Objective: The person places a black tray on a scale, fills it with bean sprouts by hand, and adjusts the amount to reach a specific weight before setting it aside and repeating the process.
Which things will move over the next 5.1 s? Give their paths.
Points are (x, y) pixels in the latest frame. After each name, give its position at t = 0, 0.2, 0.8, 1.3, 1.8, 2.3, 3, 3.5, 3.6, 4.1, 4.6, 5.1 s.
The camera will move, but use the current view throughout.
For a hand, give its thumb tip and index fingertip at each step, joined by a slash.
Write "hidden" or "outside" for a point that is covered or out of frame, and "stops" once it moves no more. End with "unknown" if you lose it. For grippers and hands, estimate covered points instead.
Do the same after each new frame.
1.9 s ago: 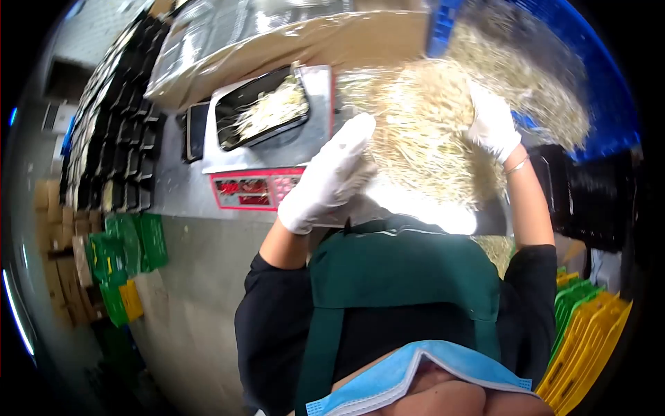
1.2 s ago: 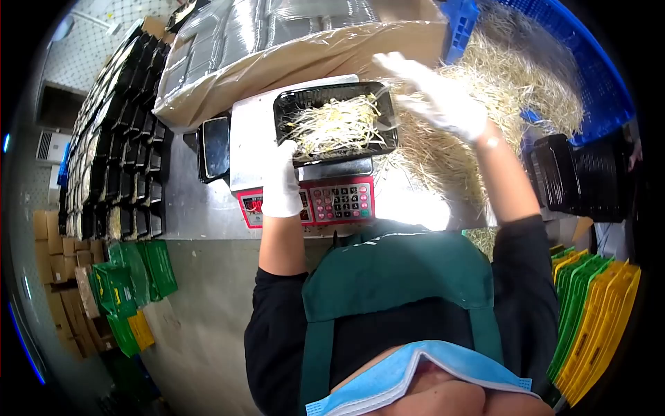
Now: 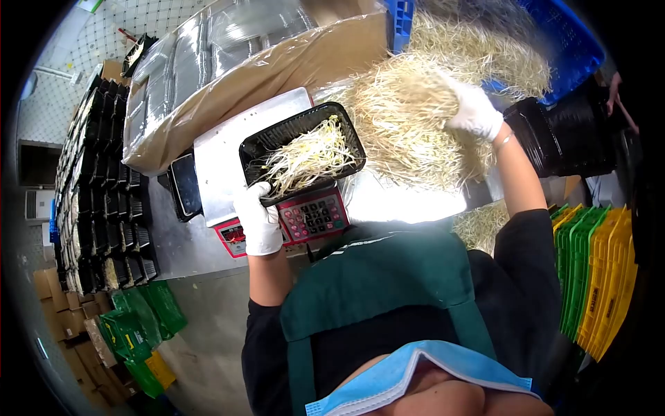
black plastic tray: (302, 154) (317, 139) (286, 158) (301, 155) (304, 152) (288, 159) (265, 184) (275, 171) (275, 171) (284, 155) (288, 157) (294, 153)
heap of bean sprouts: (414, 123) (427, 115) (417, 117) stops
small bunch of bean sprouts: hidden hidden hidden hidden hidden (531, 119) (531, 140) stops
left hand: (264, 188)/(252, 161) (277, 170)/(275, 131) (247, 161)/(242, 142) (328, 169)/(292, 139) (328, 170)/(295, 141) (303, 188)/(284, 142) (282, 203)/(255, 157) (215, 204)/(188, 176) (228, 213)/(203, 177) (294, 168)/(285, 143) (293, 195)/(271, 150) (305, 167)/(292, 120)
right hand: (452, 120)/(435, 71) (458, 99)/(444, 43) (276, 172)/(262, 133) (344, 134)/(320, 115) (430, 72)/(408, 61) (528, 134)/(535, 126) (287, 117)/(275, 112) (347, 155)/(353, 105) (349, 146)/(364, 103) (277, 157)/(284, 142) (310, 144)/(320, 95) (399, 191)/(409, 141)

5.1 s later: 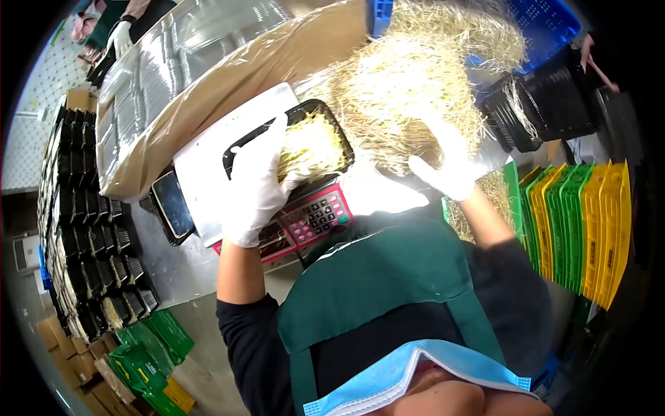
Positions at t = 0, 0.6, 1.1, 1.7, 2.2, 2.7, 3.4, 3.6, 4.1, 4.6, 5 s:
black plastic tray: (290, 154) (288, 156) (290, 153) (285, 160) (290, 148) (283, 148) (292, 143) (293, 146) (281, 163) (270, 165) (275, 161)
heap of bean sprouts: (405, 102) (405, 102) (405, 102) (398, 106) (399, 106) (387, 86) (397, 108) (406, 106) (403, 110) (375, 109) (375, 109)
left hand: (306, 166)/(286, 118) (248, 192)/(215, 164) (306, 172)/(295, 116) (301, 177)/(290, 125) (297, 171)/(257, 115) (323, 166)/(272, 105) (315, 153)/(279, 105) (319, 155)/(283, 108) (295, 170)/(255, 99) (307, 183)/(254, 129) (299, 177)/(263, 134)
right hand: (406, 178)/(413, 126) (514, 116)/(512, 105) (455, 111)/(473, 64) (407, 97)/(398, 77) (430, 88)/(410, 60) (330, 130)/(279, 99) (416, 96)/(393, 58) (356, 215)/(370, 172) (417, 99)/(422, 79) (272, 158)/(255, 112) (248, 120)/(243, 88)

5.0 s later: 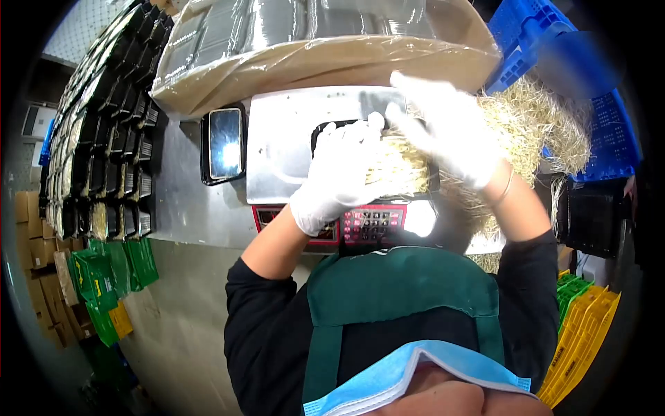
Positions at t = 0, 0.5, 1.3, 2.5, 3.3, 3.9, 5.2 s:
black plastic tray: (376, 160) (374, 160) (374, 160) (376, 167) (339, 187) (347, 171) hidden
clear plastic lid: hidden hidden (336, 189) (374, 161) (340, 188) (349, 166) hidden
left hand: (393, 187)/(381, 130) (297, 198)/(252, 148) (230, 184)/(259, 153) (325, 124)/(322, 112) (289, 206)/(300, 211) (334, 209)/(345, 216) (233, 4)/outside
right hand: (395, 116)/(401, 83) (399, 5)/(407, 13) (426, 177)/(412, 148) (412, 121)/(403, 124) (386, 214)/(387, 242) (302, 135)/(323, 90) outside

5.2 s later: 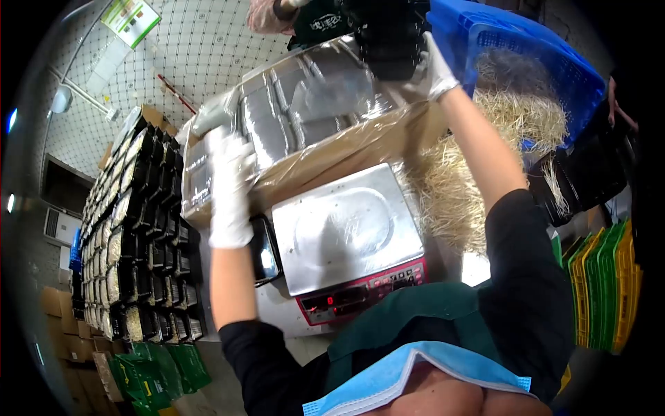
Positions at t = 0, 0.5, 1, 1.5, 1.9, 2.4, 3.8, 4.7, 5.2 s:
stack of black trays with sprouts: (389, 36) (380, 35) (531, 132) (578, 175) (591, 191) (583, 187) stops
black plastic tray: hidden outside (536, 80) (571, 140) (593, 170) (604, 173) (376, 232) (381, 234) (401, 225)
heap of bean sprouts: (455, 192) (455, 192) (455, 192) (455, 192) (455, 192) (455, 192) (484, 189) (473, 201) (491, 199)
left hand: (237, 143)/(226, 130) (348, 28)/(368, 30) (517, 109)/(517, 113) (577, 180)/(560, 154) (583, 192)/(579, 167) (564, 221)/(563, 190) (351, 258)/(337, 236) (350, 258)/(348, 242) (379, 239)/(375, 220)
right hand: (423, 29)/(409, 51) (454, 51)/(431, 61) (563, 171)/(540, 160) (594, 177)/(582, 174) (616, 205)/(618, 197) (606, 187)/(609, 194) (461, 206)/(451, 164) (458, 192)/(454, 156) (495, 172)/(481, 132)

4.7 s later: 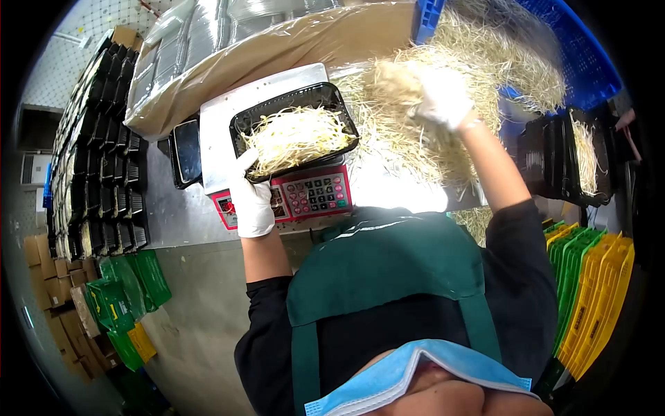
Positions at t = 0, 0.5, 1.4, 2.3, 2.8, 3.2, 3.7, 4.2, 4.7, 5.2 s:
black plastic tray: (294, 133) (311, 122) (280, 133) (277, 142) (273, 142) (276, 140) (281, 140) (288, 133) (272, 143) (246, 183)
heap of bean sprouts: (421, 120) (433, 113) (390, 104) (398, 101) (352, 101) (352, 101) (352, 101) (416, 102) (396, 104) (396, 104)
left hand: (250, 154)/(254, 137) (273, 131)/(279, 113) (310, 148)/(271, 94) (295, 153)/(286, 125) (199, 154)/(191, 130) (273, 143)/(288, 121) (289, 150)/(288, 119) (278, 172)/(273, 142) (285, 159)/(272, 118) (263, 201)/(234, 146)
right hand: (403, 104)/(404, 65) (444, 84)/(430, 34) (308, 142)/(261, 112) (406, 119)/(383, 94) (346, 126)/(333, 80) (315, 119)/(301, 104) (310, 122)/(312, 108) (398, 129)/(389, 100) (296, 131)/(280, 112) (245, 127)/(253, 120)

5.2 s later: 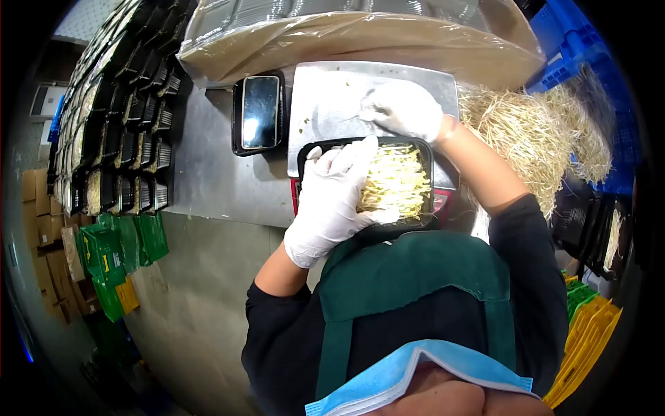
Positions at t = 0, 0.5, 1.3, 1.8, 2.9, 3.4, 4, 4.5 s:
black plastic tray: (366, 184) (428, 145) (426, 146) (426, 146) (405, 138) (404, 138) (136, 196) hidden
clear plastic lid: hidden hidden hidden (403, 177) (405, 131) (405, 131) (130, 202) hidden
left hand: (382, 211)/(374, 140) (453, 183)/(445, 109) (414, 204)/(365, 100) (325, 125)/(360, 93) (384, 104)/(376, 81) (356, 85)/(351, 80) (147, 227)/(154, 222) (146, 178)/(134, 159)
right hand: (365, 112)/(371, 107) (446, 158)/(456, 107) outside (463, 203)/(465, 184) (431, 103)/(442, 76) (443, 112)/(452, 106) (433, 178)/(431, 138) (527, 195)/(553, 173)

